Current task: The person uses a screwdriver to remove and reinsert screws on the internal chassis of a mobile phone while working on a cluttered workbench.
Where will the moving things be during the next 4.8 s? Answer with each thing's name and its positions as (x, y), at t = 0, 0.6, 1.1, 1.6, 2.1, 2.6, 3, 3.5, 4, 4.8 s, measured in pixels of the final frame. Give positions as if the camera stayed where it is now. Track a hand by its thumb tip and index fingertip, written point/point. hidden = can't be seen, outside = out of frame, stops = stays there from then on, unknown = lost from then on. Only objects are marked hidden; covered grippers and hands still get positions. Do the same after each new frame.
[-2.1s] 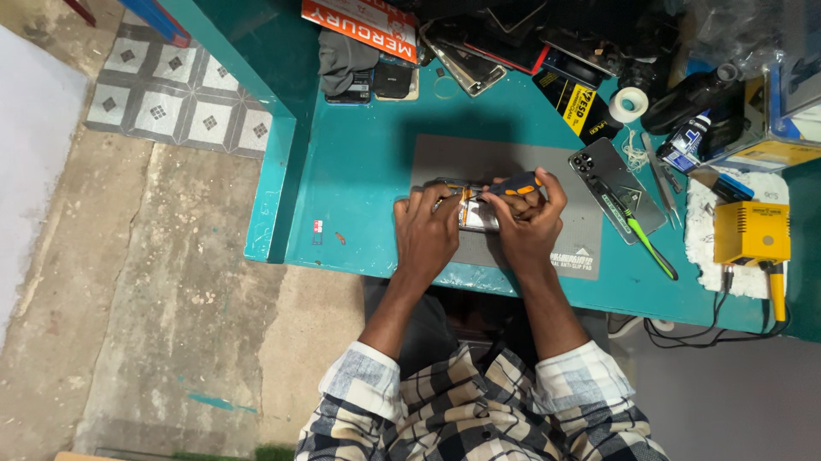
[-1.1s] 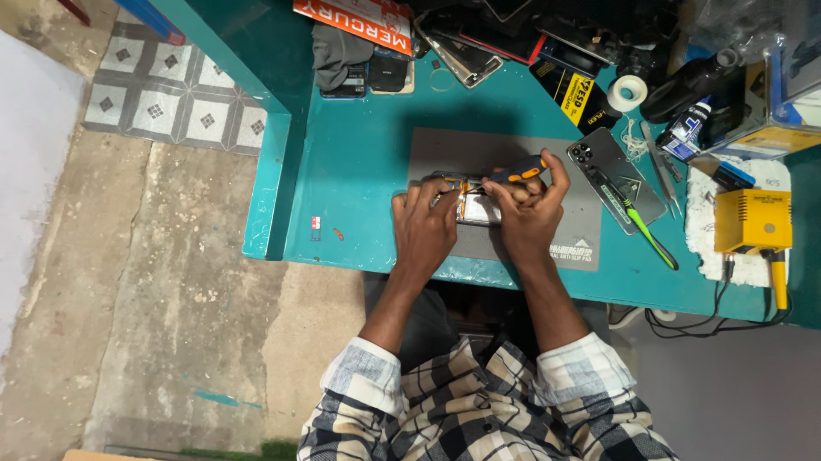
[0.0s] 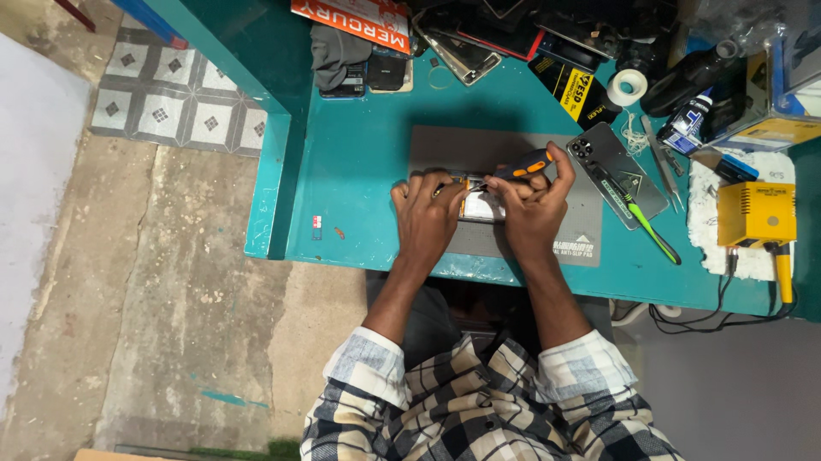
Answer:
dark blue and orange screwdriver: (522, 168) (530, 167) (522, 168) (518, 168) (518, 169) (519, 168) (525, 167) (528, 168) (534, 164) (544, 165)
right hand: (498, 181)/(548, 146) (507, 180)/(560, 147) (500, 183)/(549, 150) (497, 182)/(544, 148) (499, 183)/(547, 148) (499, 183)/(544, 148) (503, 182)/(551, 146) (503, 182)/(554, 147) (505, 180)/(560, 146) (512, 177)/(574, 147)

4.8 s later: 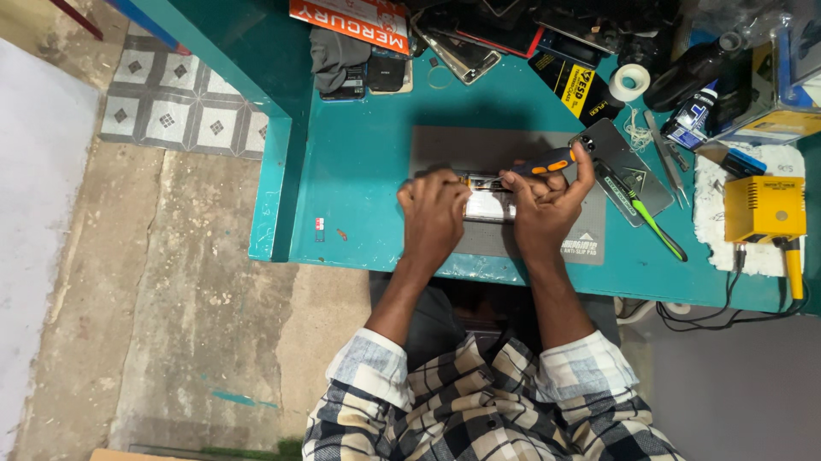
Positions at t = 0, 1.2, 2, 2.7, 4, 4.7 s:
dark blue and orange screwdriver: (544, 164) (533, 167) (524, 171) (513, 184) (497, 192) (486, 192)
thin metal tweezers: hidden (406, 209) (403, 208) (421, 219) (427, 229) hidden
left hand: (465, 195)/(465, 191) (432, 190)/(430, 180) (429, 190)/(422, 174) (448, 209)/(443, 197) (448, 217)/(445, 199) (428, 229)/(439, 199)
right hand: (513, 176)/(574, 145) (503, 183)/(559, 148) (499, 187)/(550, 150) (491, 198)/(541, 168) (476, 207)/(522, 174) (467, 206)/(508, 177)

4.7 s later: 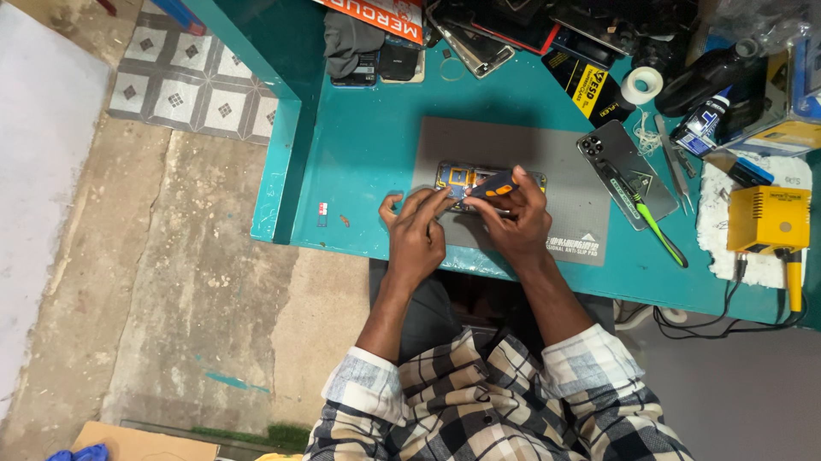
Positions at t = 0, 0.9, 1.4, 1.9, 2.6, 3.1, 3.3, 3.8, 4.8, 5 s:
dark blue and orange screwdriver: (493, 186) (485, 188) (462, 185) (466, 188) (455, 189) (460, 183) (457, 184) (459, 183) (461, 187) (460, 180)
left hand: (430, 220)/(444, 190) (430, 221)/(443, 191) (416, 213)/(424, 184) stops
right hand: (472, 198)/(516, 171) (469, 202)/(506, 173) (463, 206)/(474, 167) (458, 207)/(476, 172) (439, 202)/(455, 176) (441, 196)/(468, 166) (449, 202)/(461, 169) (452, 204)/(465, 169) (445, 208)/(459, 168) (442, 207)/(464, 160)

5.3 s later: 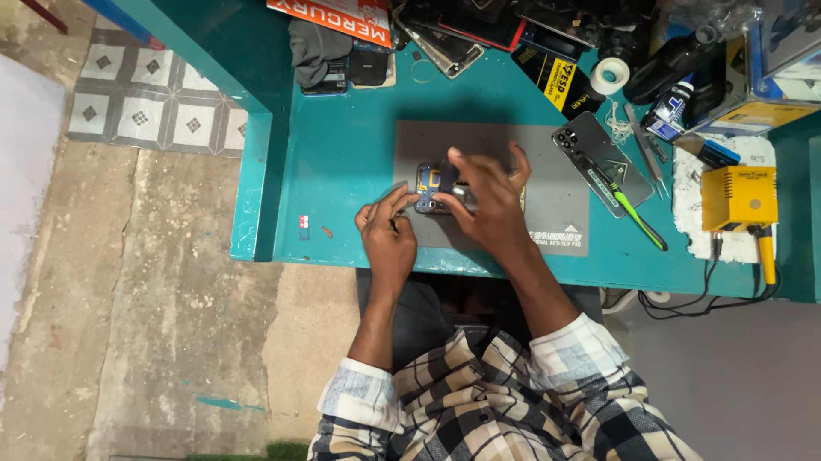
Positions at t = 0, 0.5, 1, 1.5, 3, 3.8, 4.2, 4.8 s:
dark blue and orange screwdriver: (448, 177) (436, 191) (440, 189) (440, 184) (437, 185) (521, 167) (591, 161) (594, 160)
left hand: (398, 217)/(405, 188) (398, 218)/(405, 188) (398, 220)/(405, 190) (397, 219)/(404, 189) (398, 217)/(405, 188) (398, 215)/(404, 188) (405, 200)/(405, 179) (414, 137)/(420, 133)
right hand: (434, 201)/(454, 154) (422, 211)/(434, 175) (429, 211)/(440, 170) (425, 205)/(444, 163) (432, 204)/(443, 166) (495, 183)/(545, 147) (564, 165)/(634, 141) (561, 169)/(630, 141)

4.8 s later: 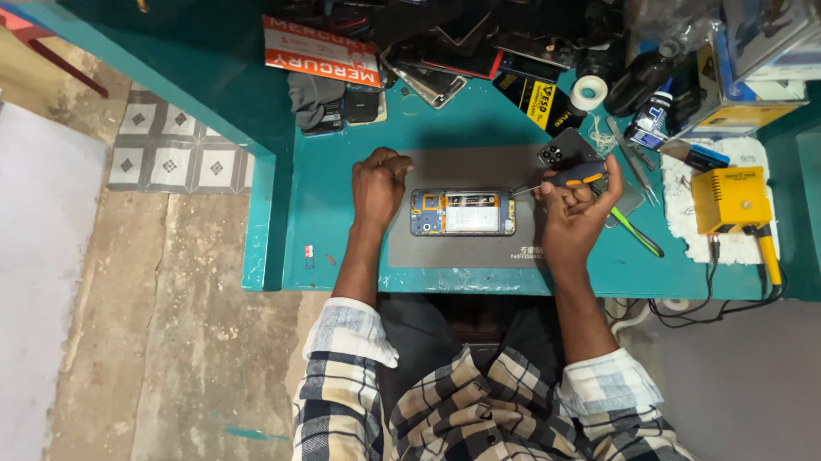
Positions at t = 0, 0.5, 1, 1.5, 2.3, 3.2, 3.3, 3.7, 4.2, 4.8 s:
dark blue and orange screwdriver: (575, 177) (572, 179) (545, 186) (537, 184) (551, 194) (535, 208) (536, 207) (530, 204) (526, 205) (545, 200)
left hand: (405, 166)/(411, 162) (409, 164)/(408, 166) (407, 164)/(404, 166) (407, 161)/(400, 159) (470, 212)/(472, 207) (468, 215)/(467, 206) (471, 215)/(471, 207) (478, 217)/(479, 212) stops
right hand: (545, 187)/(607, 157) (546, 186)/(606, 158) (521, 197)/(570, 161) (516, 198)/(562, 160) (525, 206)/(585, 177) (509, 217)/(566, 199) (508, 216)/(567, 196) (506, 215)/(562, 187) (507, 213)/(556, 188) (521, 211)/(580, 184)

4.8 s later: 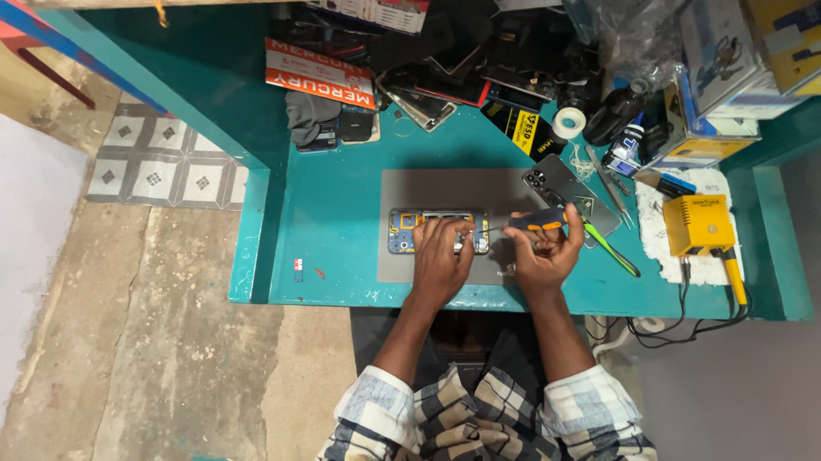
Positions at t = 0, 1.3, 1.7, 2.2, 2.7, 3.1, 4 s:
dark blue and orange screwdriver: (536, 220) (529, 228) (511, 232) (527, 230) (528, 233) (528, 231) (520, 226)
left hand: (472, 237)/(470, 227) (474, 239)/(473, 223) (473, 240)/(468, 219) (474, 239)/(467, 213) stops
right hand: (512, 230)/(569, 205) (508, 235)/(560, 213) (494, 242)/(534, 217) (504, 237)/(553, 217) (503, 240)/(555, 220) (504, 238)/(555, 219) (499, 232)/(545, 212)

